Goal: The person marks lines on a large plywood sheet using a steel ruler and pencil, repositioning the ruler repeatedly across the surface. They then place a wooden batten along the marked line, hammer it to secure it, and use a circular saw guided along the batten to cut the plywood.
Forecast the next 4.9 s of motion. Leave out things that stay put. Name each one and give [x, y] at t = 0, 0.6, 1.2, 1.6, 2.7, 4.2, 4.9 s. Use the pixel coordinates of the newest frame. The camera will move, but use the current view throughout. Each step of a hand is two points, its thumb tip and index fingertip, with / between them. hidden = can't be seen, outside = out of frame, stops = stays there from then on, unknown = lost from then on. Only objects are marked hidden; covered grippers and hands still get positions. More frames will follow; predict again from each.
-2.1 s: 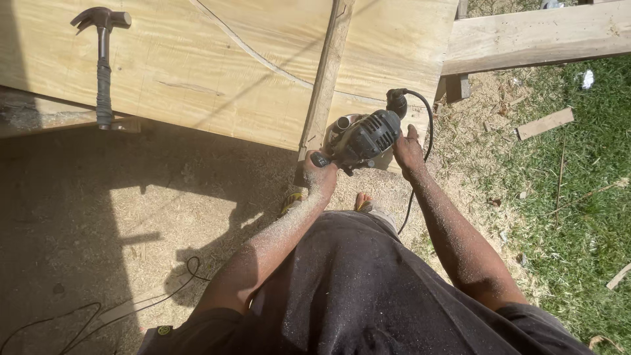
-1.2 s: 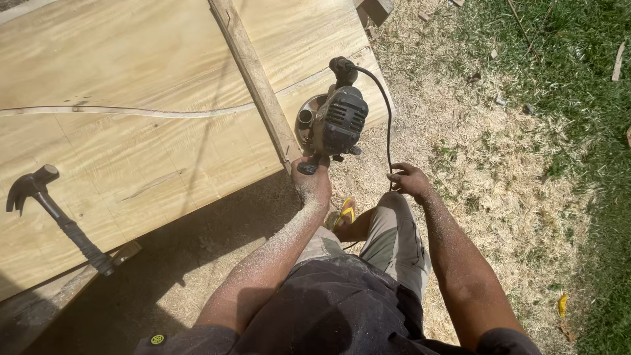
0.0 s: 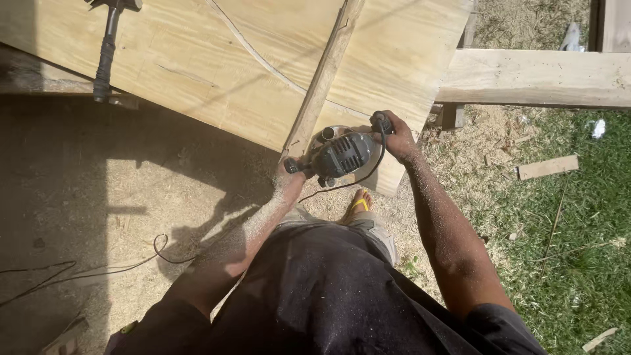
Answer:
black electric plunge router: [342, 155] [353, 133] [350, 119] [353, 102] [350, 104] stops
left hand: [306, 173]/[299, 161] [332, 164]/[315, 154] [342, 154]/[325, 147] [345, 135]/[328, 134] [342, 139]/[327, 139] stops
right hand: [372, 139]/[373, 117] [368, 94]/[364, 91] [361, 81]/[353, 73] [357, 65]/[349, 58] [351, 65]/[348, 56] [352, 66]/[353, 60] [352, 70]/[350, 64]

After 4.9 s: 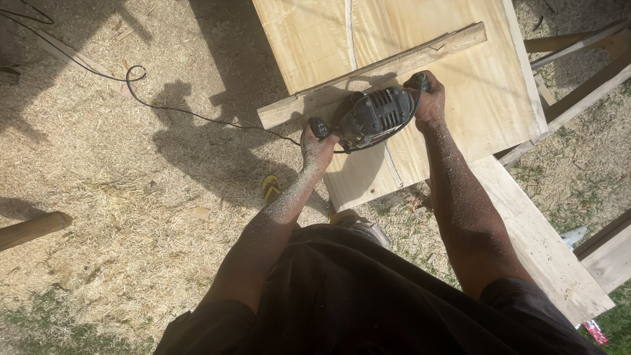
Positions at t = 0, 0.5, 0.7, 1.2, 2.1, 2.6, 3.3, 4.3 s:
black electric plunge router: [375, 116] [376, 115] [377, 115] [382, 113] [378, 116] [375, 118] [361, 123] [339, 130]
left hand: [340, 133]/[330, 122] [342, 133]/[331, 123] [344, 132]/[331, 123] [348, 132]/[335, 123] [348, 127]/[335, 119] [344, 128]/[330, 119] [332, 133]/[319, 121] [313, 142]/[300, 125]
right hand: [402, 86]/[406, 80] [404, 83]/[407, 76] [405, 83]/[407, 76] [409, 81]/[413, 75] [409, 86]/[413, 80] [406, 89]/[410, 83] [391, 94]/[396, 88] [370, 101]/[376, 95]

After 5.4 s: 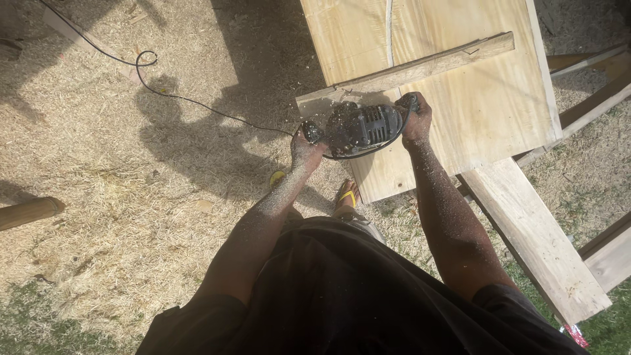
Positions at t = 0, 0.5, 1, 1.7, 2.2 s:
black electric plunge router: [361, 127] [350, 131] [293, 160] [293, 240] [260, 205]
left hand: [330, 138]/[321, 120] [322, 140]/[311, 132] [265, 165]/[254, 155] [264, 240]/[259, 232] [227, 204]/[225, 194]
right hand: [392, 101]/[398, 96] [378, 104]/[384, 99] [322, 136]/[326, 124] [327, 230]/[331, 219] [290, 192]/[298, 182]

